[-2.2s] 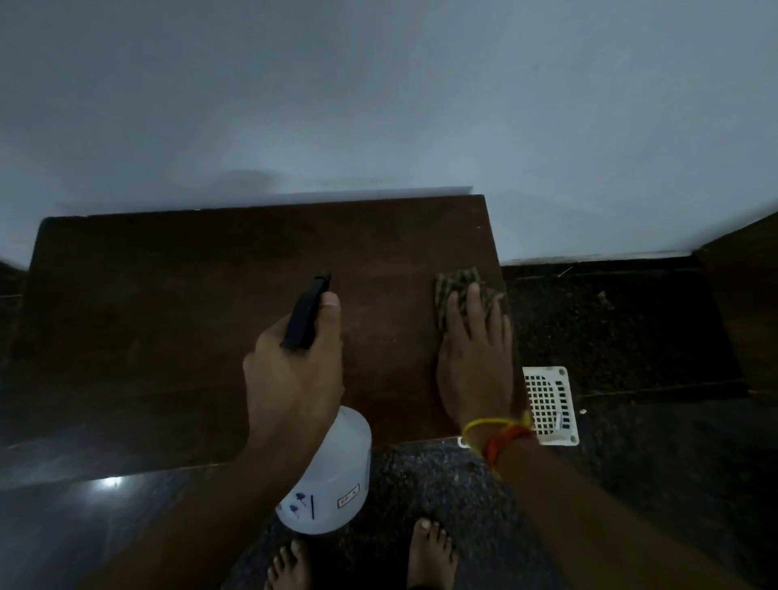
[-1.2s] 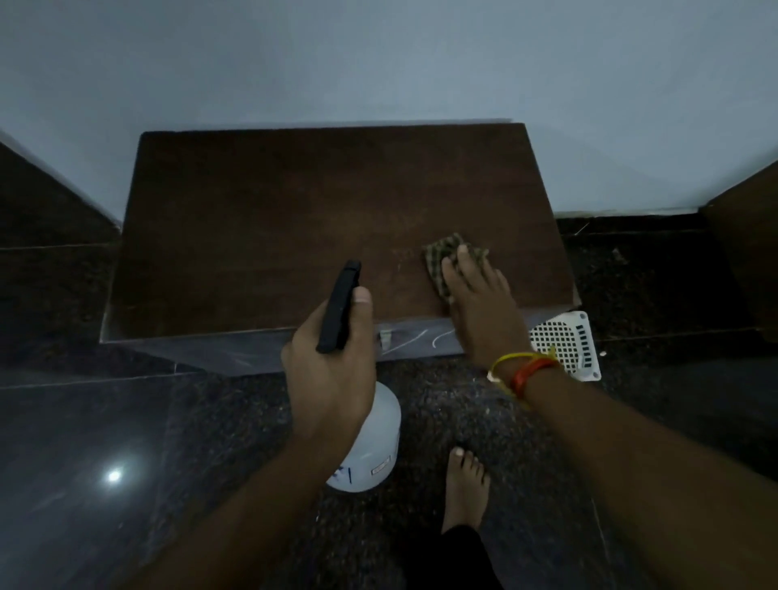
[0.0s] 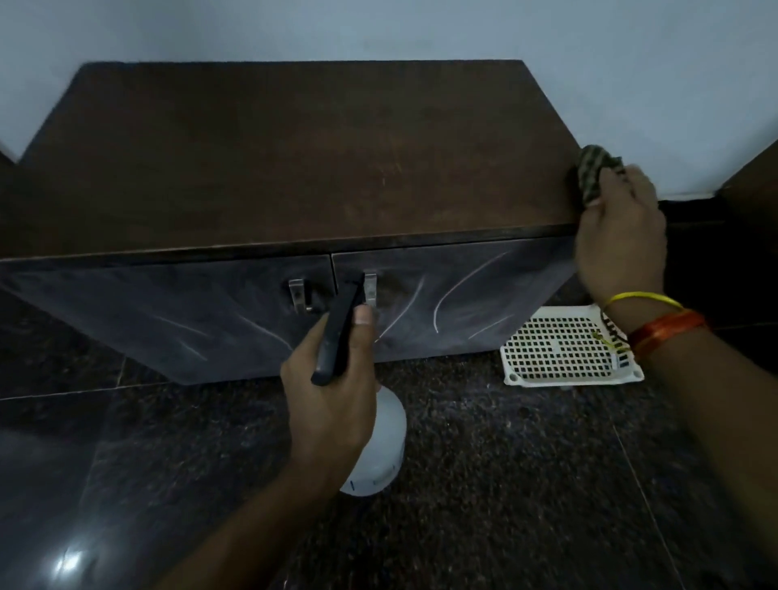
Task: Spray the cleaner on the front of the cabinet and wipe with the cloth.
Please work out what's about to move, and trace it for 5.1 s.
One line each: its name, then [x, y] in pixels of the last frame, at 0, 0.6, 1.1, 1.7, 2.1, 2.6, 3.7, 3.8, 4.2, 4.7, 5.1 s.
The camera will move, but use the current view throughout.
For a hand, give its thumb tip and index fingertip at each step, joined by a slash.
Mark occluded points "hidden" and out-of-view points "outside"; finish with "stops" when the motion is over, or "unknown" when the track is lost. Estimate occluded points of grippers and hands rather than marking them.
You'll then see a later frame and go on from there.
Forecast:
white spray bottle with black nozzle: [378, 428] [393, 471] [391, 522] [393, 571] [356, 569] [291, 561] [170, 535] [170, 547] [195, 578] [200, 586] [268, 538]
green checkered cloth: [596, 174] [593, 245] [526, 315] [532, 340] [497, 341] [392, 349] [266, 399] [268, 408] [293, 414] [361, 402] [422, 335]
left hand: [366, 317]/[375, 347] [392, 372]/[394, 392] [408, 420]/[401, 435] [416, 472]/[405, 496] [357, 472]/[356, 505] [283, 472]/[289, 493] [132, 442]/[148, 472] [136, 451]/[154, 478] [185, 476]/[197, 496] [268, 490]/[257, 518] [297, 445]/[288, 473]
right hand: [600, 198]/[607, 169] [575, 278]/[611, 238] [521, 346]/[541, 310] [527, 365]/[548, 335] [494, 364]/[514, 333] [390, 371]/[404, 334] [256, 412]/[273, 397] [259, 421]/[275, 408] [285, 428]/[299, 413] [354, 408]/[374, 396] [418, 333]/[443, 324]

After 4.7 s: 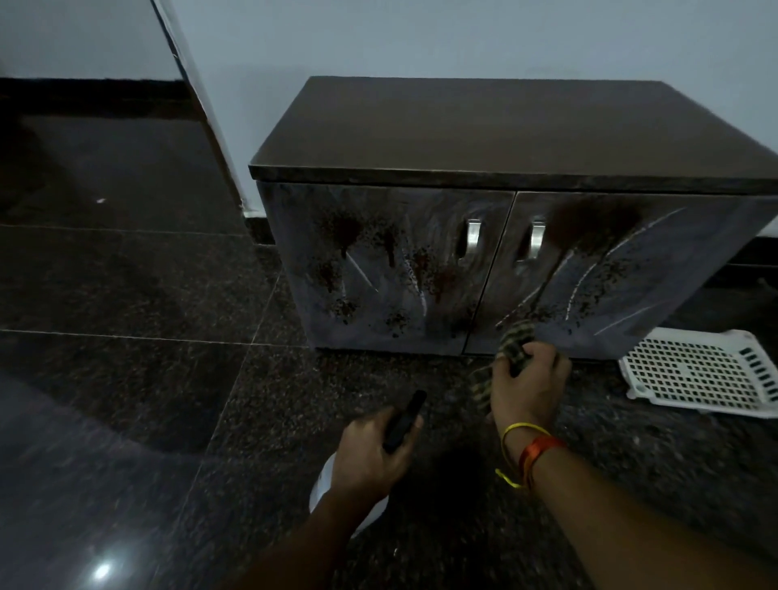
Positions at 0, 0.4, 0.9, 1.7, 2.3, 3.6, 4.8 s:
white spray bottle with black nozzle: [353, 493] [437, 441] [465, 377] [478, 387] [532, 363] [560, 358] [552, 365]
green checkered cloth: [509, 352] [589, 280] [618, 273] [565, 205] [609, 216] [708, 257] [643, 304]
left hand: [419, 417]/[405, 443] [470, 358]/[455, 386] [466, 288]/[466, 314] [483, 314]/[483, 330] [535, 301]/[534, 305] [567, 303]/[560, 298] [571, 316]/[548, 302]
right hand: [504, 355]/[523, 348] [587, 275]/[612, 270] [616, 272]/[641, 269] [551, 240]/[548, 221] [593, 247]/[599, 226] [696, 270]/[712, 256] [651, 308]/[669, 299]

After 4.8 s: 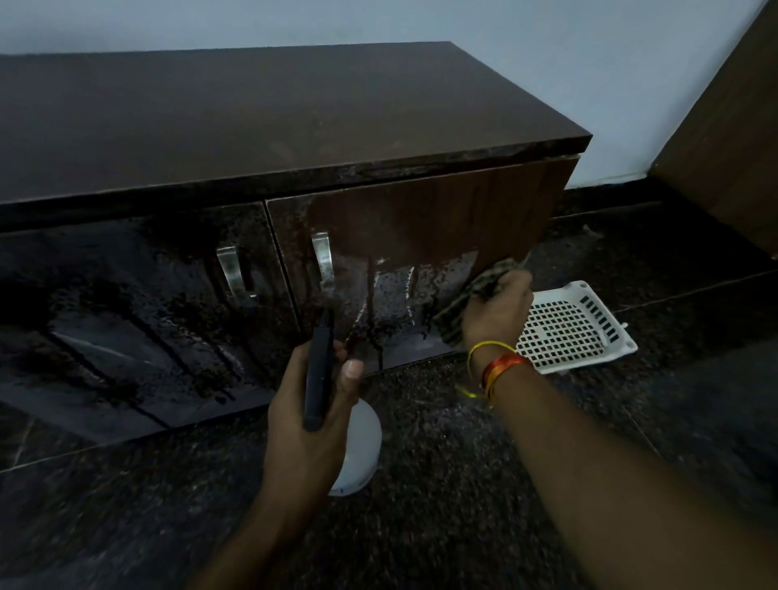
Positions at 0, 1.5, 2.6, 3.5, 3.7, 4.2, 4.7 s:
white spray bottle with black nozzle: [357, 437] [347, 417] [312, 439] [269, 446] [268, 451] [247, 456] [264, 452]
green checkered cloth: [478, 293] [423, 321] [388, 303] [349, 300] [336, 324] [263, 265] [354, 266]
left hand: [362, 368]/[351, 339] [337, 357]/[327, 339] [303, 382]/[290, 357] [252, 381]/[243, 355] [253, 387]/[247, 369] [221, 393]/[211, 371] [244, 387]/[241, 361]
right hand: [486, 296]/[500, 283] [427, 325]/[444, 306] [394, 339]/[386, 301] [354, 331]/[346, 301] [344, 352]/[335, 327] [266, 284]/[269, 250] [359, 285]/[354, 257]

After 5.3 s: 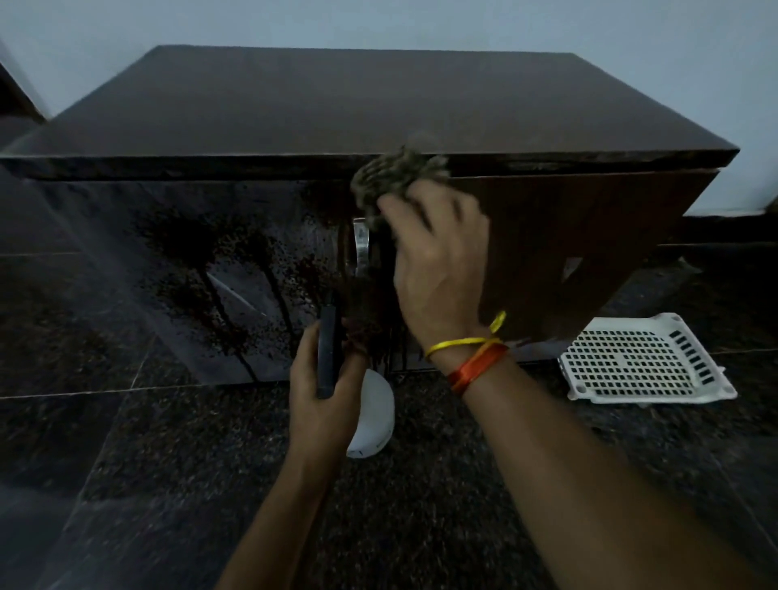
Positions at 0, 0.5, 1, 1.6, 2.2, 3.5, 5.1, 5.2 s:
white spray bottle with black nozzle: [370, 405] [372, 405] [372, 403] [378, 406] [378, 409] [385, 403] stops
green checkered cloth: [391, 182] [511, 188] [459, 251] [437, 248] [435, 283] [429, 357] [412, 371] hidden
left hand: [361, 342]/[359, 313] [363, 343]/[359, 322] [361, 341]/[352, 315] [366, 343]/[352, 313] [369, 344]/[360, 318] [376, 346]/[367, 318] [381, 355]/[376, 332] [379, 358]/[367, 330]
right hand: [409, 217]/[391, 194] [519, 226]/[516, 191] [470, 263]/[482, 233] [420, 258]/[460, 224] [428, 287]/[457, 260] [418, 365]/[435, 354] [435, 368]/[435, 365] unknown

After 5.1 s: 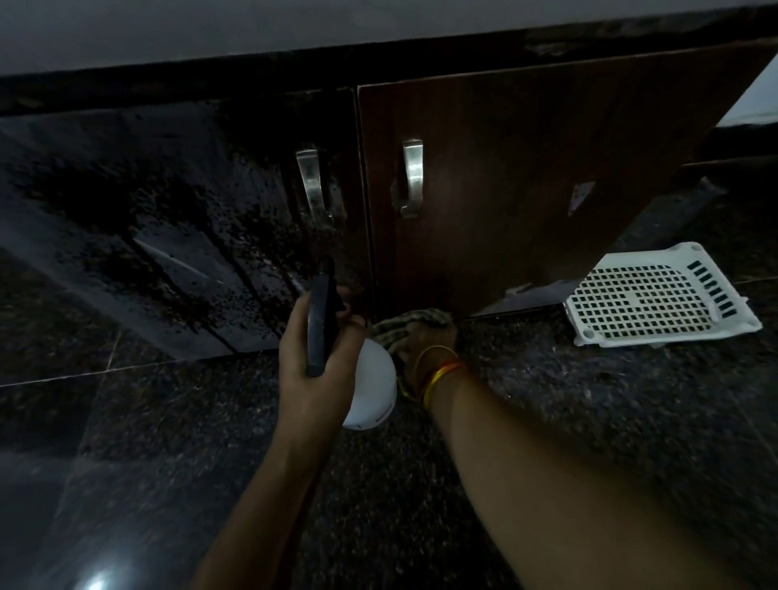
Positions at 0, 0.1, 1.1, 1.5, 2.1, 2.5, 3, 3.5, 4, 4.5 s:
white spray bottle with black nozzle: [367, 377] [364, 378] [428, 370] [437, 369] [451, 369] [454, 374] [445, 373] [437, 371] [401, 378] [359, 379]
green checkered cloth: [404, 328] hidden hidden hidden [580, 254] [583, 191] [592, 165] [656, 140] [600, 257] [455, 306]
left hand: [354, 319]/[348, 293] [353, 323]/[338, 291] [422, 309]/[417, 289] unknown

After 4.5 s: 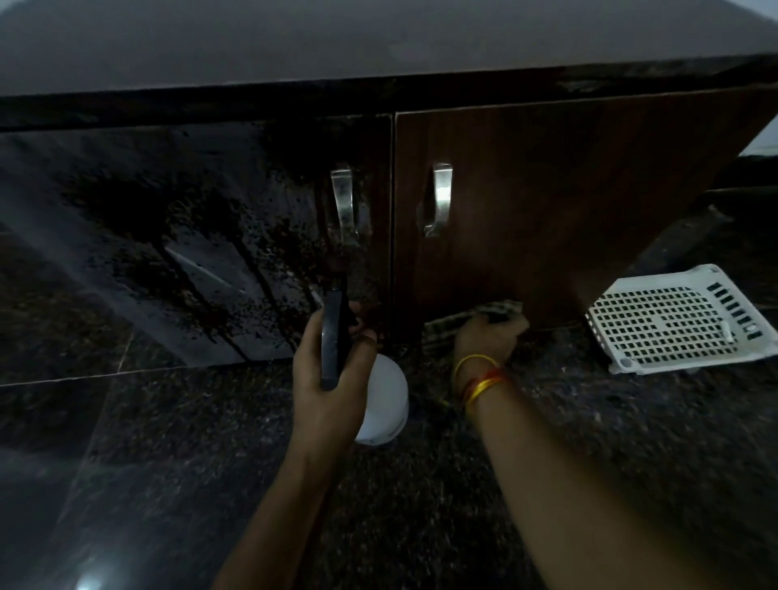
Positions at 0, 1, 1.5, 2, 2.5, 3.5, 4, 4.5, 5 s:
white spray bottle with black nozzle: [378, 393] [362, 410] [337, 419] [315, 430] [287, 414] [208, 381] [210, 390] [205, 399] [180, 422]
green checkered cloth: [468, 322] [457, 233] [381, 249] [380, 252] [368, 237] [360, 126] [350, 235] [345, 270] [259, 214]
left hand: [369, 333]/[361, 307] [345, 335]/[344, 309] [324, 336]/[308, 291] [301, 345]/[293, 312] [281, 319]/[279, 283] [186, 264]/[196, 234] [199, 275]/[203, 243] [193, 291]/[199, 256] [167, 310]/[177, 286]
right hand: [486, 318]/[505, 314] [457, 259]/[464, 211] [392, 256]/[412, 218] [387, 256]/[386, 218] [379, 255]/[370, 238] [370, 175]/[356, 130] [362, 259]/[361, 225] [353, 291]/[367, 257] [271, 207]/[294, 166]

